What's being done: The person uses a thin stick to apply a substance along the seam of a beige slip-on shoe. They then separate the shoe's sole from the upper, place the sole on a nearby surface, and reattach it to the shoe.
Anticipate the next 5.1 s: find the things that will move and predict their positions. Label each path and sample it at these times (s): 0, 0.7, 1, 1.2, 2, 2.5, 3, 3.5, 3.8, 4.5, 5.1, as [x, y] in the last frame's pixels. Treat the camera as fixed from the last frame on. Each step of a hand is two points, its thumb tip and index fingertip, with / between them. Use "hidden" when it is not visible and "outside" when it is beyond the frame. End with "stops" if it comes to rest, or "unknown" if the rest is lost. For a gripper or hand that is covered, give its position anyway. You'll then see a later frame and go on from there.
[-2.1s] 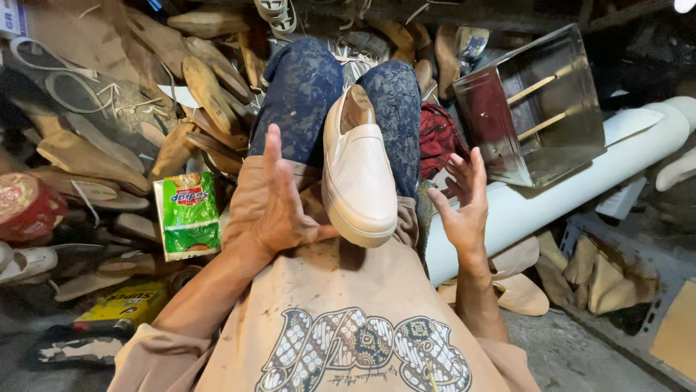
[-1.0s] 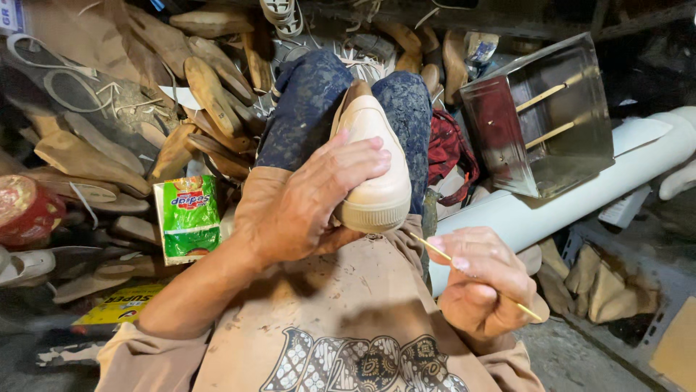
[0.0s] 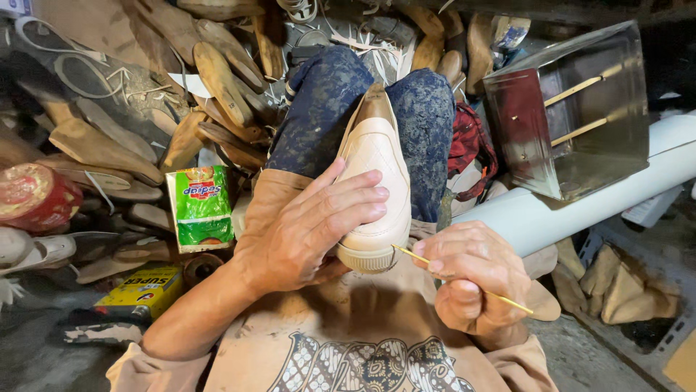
beige slip-on shoe upper on wooden last: [375, 169] [351, 159] [345, 159] [338, 160] [330, 156] [342, 145] [349, 143] [349, 144] [348, 142] [348, 144] [355, 155]
beige rubber shoe sole: [370, 258] [351, 233] [352, 215] [349, 204] [339, 194] [348, 178] [353, 179] [353, 181] [355, 179] [354, 177] [361, 187]
thin yellow stick: [462, 280] [418, 244] [402, 237] [405, 218] [395, 192] [482, 177] [394, 185] [391, 181] [407, 173] [437, 115] [420, 191]
left hand: [362, 261]/[382, 215] [327, 265]/[321, 211] [312, 259]/[303, 208] [307, 254]/[291, 206] [294, 243]/[265, 193] [289, 220]/[259, 172] [309, 212]/[293, 168] [309, 213]/[296, 173] [311, 211]/[296, 172] [309, 215]/[290, 172] [314, 218]/[297, 186]
right hand: [467, 296]/[439, 275] [420, 257]/[395, 249] [403, 249]/[376, 242] [406, 229]/[384, 224] [396, 198]/[378, 195] [490, 201]/[467, 186] [397, 195]/[379, 192] [392, 192]/[377, 188] [409, 184]/[394, 180] [409, 165]/[422, 121] [418, 207]/[399, 197]

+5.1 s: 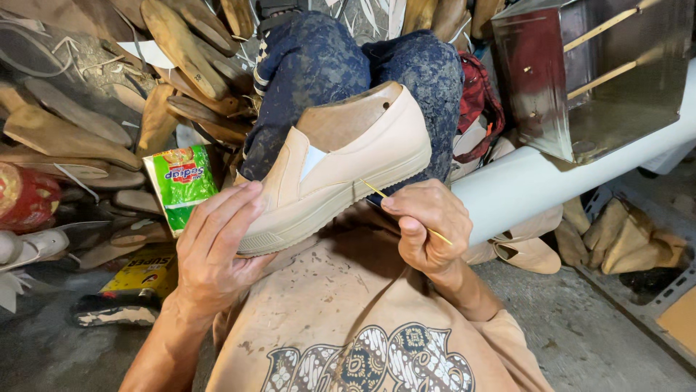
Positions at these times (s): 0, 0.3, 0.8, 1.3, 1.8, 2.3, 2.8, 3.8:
beige slip-on shoe upper on wooden last: [332, 161] [332, 161] [331, 162] [335, 163] [338, 164] [330, 165] [404, 201] [405, 273]
beige rubber shoe sole: [341, 199] [341, 200] [340, 201] [343, 200] [342, 202] [335, 201] [411, 267] [408, 332]
thin yellow stick: [409, 213] [401, 211] [434, 196] [453, 192] [472, 175] [482, 153] [522, 284] [494, 251]
left hand: [289, 240]/[265, 209] [288, 239]/[264, 210] [283, 241]/[261, 211] [280, 241]/[257, 211] [287, 245]/[257, 211] [279, 244]/[249, 208] [350, 223]/[334, 159] [415, 341]/[413, 255]
right hand: [407, 229]/[386, 211] [398, 224]/[381, 207] [427, 212]/[410, 193] [465, 198]/[440, 190] [487, 179]/[459, 177] [479, 168]/[462, 144] [429, 313]/[516, 277] [456, 314]/[497, 246]

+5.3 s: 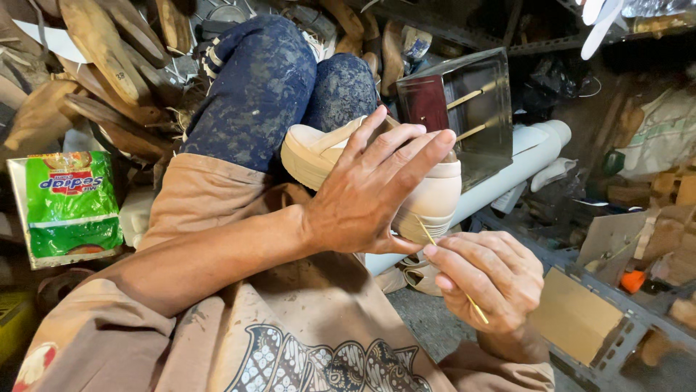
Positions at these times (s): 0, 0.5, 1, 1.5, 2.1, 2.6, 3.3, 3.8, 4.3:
beige slip-on shoe upper on wooden last: [383, 169] [376, 166] [355, 170] [309, 173] [282, 177] [264, 176] [276, 151] [276, 153] [265, 137]
beige rubber shoe sole: [408, 225] [403, 226] [361, 235] [334, 212] [306, 212] [287, 212] [301, 186] [301, 188] [286, 174]
thin yellow stick: [451, 269] [456, 277] [435, 264] [389, 250] [348, 239] [378, 207] [341, 194] [375, 194] [331, 379]
left hand: [441, 253]/[443, 149] [420, 257]/[427, 149] [363, 264]/[372, 176] [302, 272]/[291, 192] [265, 279]/[243, 208] [235, 278]/[197, 211] [231, 248]/[200, 193] [233, 252]/[206, 199] [212, 227]/[179, 158]
right hand: [443, 285]/[432, 256] [453, 291]/[440, 262] [446, 279]/[413, 257] [399, 263]/[358, 254] [357, 249]/[325, 246] [383, 211]/[357, 210] [348, 197]/[323, 199] [379, 195]/[353, 198] [419, 355]/[423, 348]

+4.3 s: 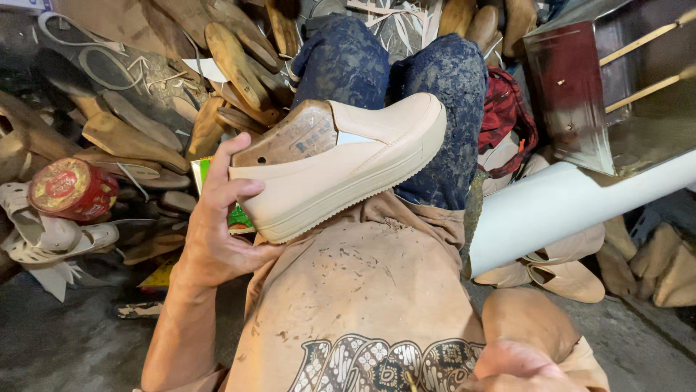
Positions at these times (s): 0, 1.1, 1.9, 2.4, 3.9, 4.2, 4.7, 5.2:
beige slip-on shoe upper on wooden last: [335, 159] [364, 176] [355, 169] [351, 168] [345, 165] stops
beige rubber shoe sole: [356, 195] [387, 216] [379, 202] [373, 205] [363, 205] [364, 206] [361, 205] [358, 204]
thin yellow stick: [412, 383] [453, 225] [454, 207] [472, 193] [504, 177] [505, 174] [518, 162] [519, 162]
left hand: [292, 245]/[257, 193] [330, 262]/[310, 229] [312, 250]/[283, 214] [309, 249]/[279, 217] [293, 229]/[272, 199] [296, 229]/[275, 200] [294, 229]/[275, 195] [292, 222]/[273, 188]
right hand: [516, 387]/[523, 381] [460, 232]/[437, 224] [460, 211]/[433, 206] [481, 195]/[450, 195] [512, 175]/[483, 178] [515, 173]/[484, 175] [528, 160]/[495, 163] [529, 159]/[498, 164]

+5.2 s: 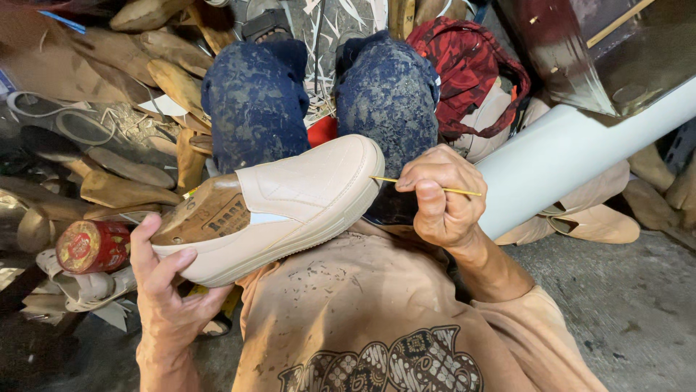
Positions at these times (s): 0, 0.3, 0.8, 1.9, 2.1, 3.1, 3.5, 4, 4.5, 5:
beige slip-on shoe upper on wooden last: [270, 205] [268, 205] [265, 199] [283, 267] [279, 270] [300, 238] [282, 250] [240, 300] [282, 258] [276, 270]
beige rubber shoe sole: [296, 241] [294, 240] [292, 234] [322, 340] [313, 344] [292, 273] [311, 323] outside [312, 342] [311, 350]
thin yellow stick: [425, 186] [432, 164] [428, 149] [430, 225] [415, 230] [451, 319] [513, 357] [440, 345] [405, 260] [430, 248]
left hand: [234, 275]/[186, 264] [231, 269]/[184, 256] [225, 256]/[182, 239] [316, 345]/[190, 339] [308, 343]/[175, 332] [364, 305]/[364, 286] [356, 347]/[318, 292] [296, 384]/[182, 385] [319, 360]/[295, 284] [321, 373]/[231, 346]
right hand: [429, 187]/[409, 187] [440, 161]/[416, 169] [434, 149]/[406, 152] [374, 339]/[377, 279] [360, 339]/[359, 288] outside/[359, 349] outside/[408, 382] outside [342, 357]/[341, 327] [358, 343]/[367, 300]

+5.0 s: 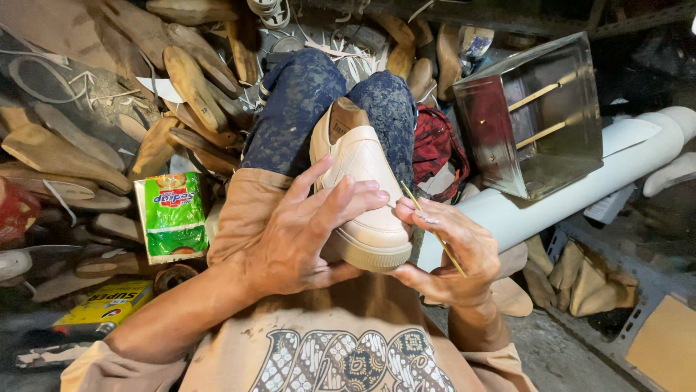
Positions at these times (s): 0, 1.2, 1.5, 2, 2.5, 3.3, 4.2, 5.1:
beige slip-on shoe upper on wooden last: [359, 177] [342, 175] [318, 175] [290, 173] [282, 181] [307, 214] [286, 178] [257, 154]
beige rubber shoe sole: [368, 254] [334, 245] [325, 235] [321, 194] [308, 192] [335, 255] [348, 335] [348, 335]
thin yellow stick: [433, 229] [441, 303] [388, 283] [367, 232] [346, 312] outside stops
left hand: [371, 277]/[350, 196] [345, 280]/[319, 211] [309, 285]/[240, 215] [267, 279]/[163, 213] [215, 261]/[208, 170] [317, 246]/[307, 199] [258, 212]/[265, 147] [261, 185]/[274, 137]
right hand: [390, 271]/[416, 222] [434, 317]/[411, 286] [393, 293]/[363, 271] [370, 232]/[348, 229] [369, 332]/[356, 298] [375, 192]/[374, 156] [349, 258]/[360, 164] [333, 202]/[336, 184]

